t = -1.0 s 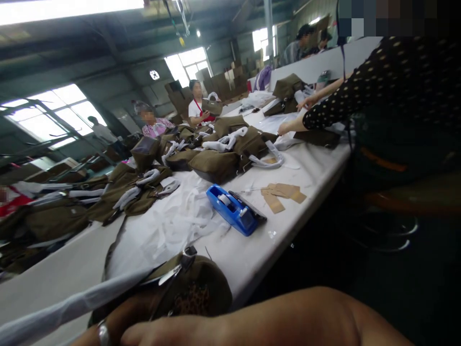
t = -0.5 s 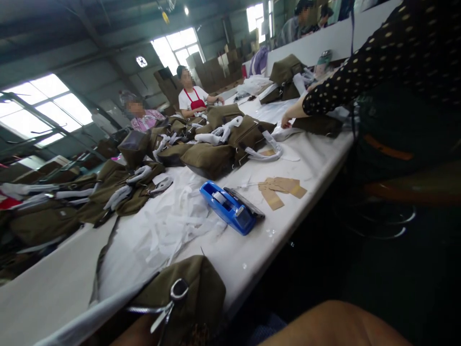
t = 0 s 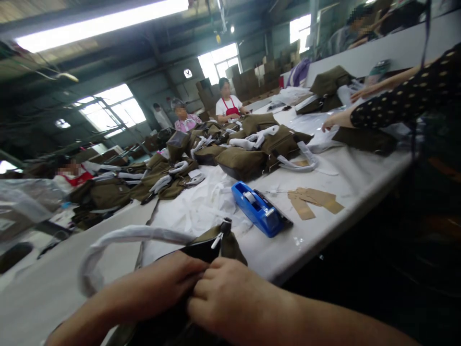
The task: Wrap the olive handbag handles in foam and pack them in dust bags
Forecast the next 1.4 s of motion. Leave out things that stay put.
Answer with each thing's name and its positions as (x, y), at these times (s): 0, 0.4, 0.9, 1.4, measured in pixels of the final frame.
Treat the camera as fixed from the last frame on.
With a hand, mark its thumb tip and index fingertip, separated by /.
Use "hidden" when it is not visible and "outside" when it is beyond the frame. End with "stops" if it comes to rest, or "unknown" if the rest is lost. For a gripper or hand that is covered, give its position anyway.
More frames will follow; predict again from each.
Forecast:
olive handbag with charm: (184, 288) (194, 301) (199, 269) (195, 257)
left hand: (200, 273)/(205, 268) outside/(162, 336) (116, 292)/(121, 275) outside
right hand: (196, 317)/(201, 317) (207, 281)/(204, 287) (228, 288)/(207, 280) outside

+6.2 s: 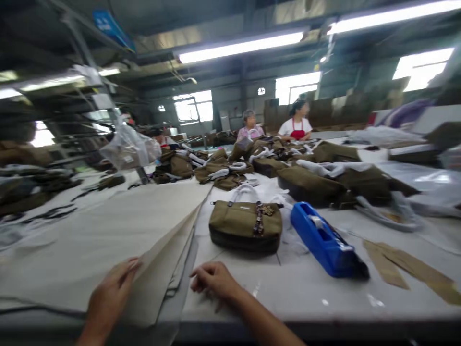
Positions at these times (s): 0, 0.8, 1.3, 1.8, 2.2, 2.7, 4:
beige stuffing paper sheet: hidden (119, 250) (119, 250) (127, 241) (126, 240) (128, 239) (136, 237)
left hand: (132, 268)/(135, 267) (158, 296)/(156, 289) (153, 294)/(157, 297) (149, 288)/(150, 295) (159, 287)/(156, 285) (153, 289)/(157, 290) (163, 273)/(161, 280)
right hand: (193, 268)/(189, 280) (200, 264)/(194, 267) (180, 257)/(178, 265) (193, 245)/(187, 253) (191, 245)/(184, 254) (193, 244)/(186, 253) (197, 244)/(187, 250)

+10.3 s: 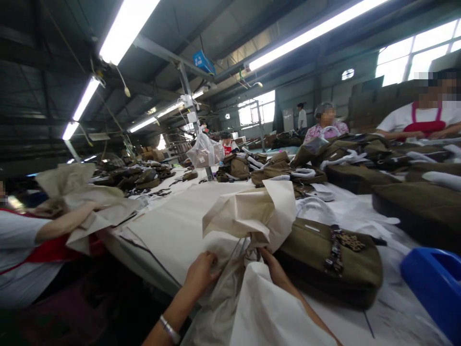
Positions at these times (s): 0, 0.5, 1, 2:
left hand: (218, 272)/(218, 263) (220, 267)/(216, 266) (220, 264)/(215, 264) (214, 255)/(211, 257)

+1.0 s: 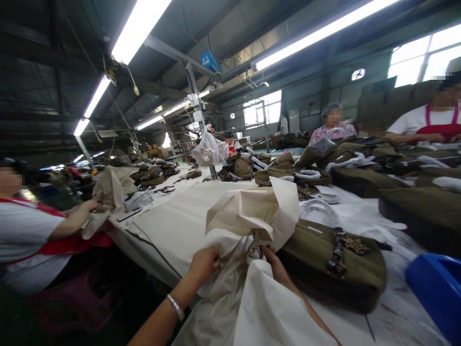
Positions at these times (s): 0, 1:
left hand: (222, 260)/(217, 260) (216, 251)/(213, 254)

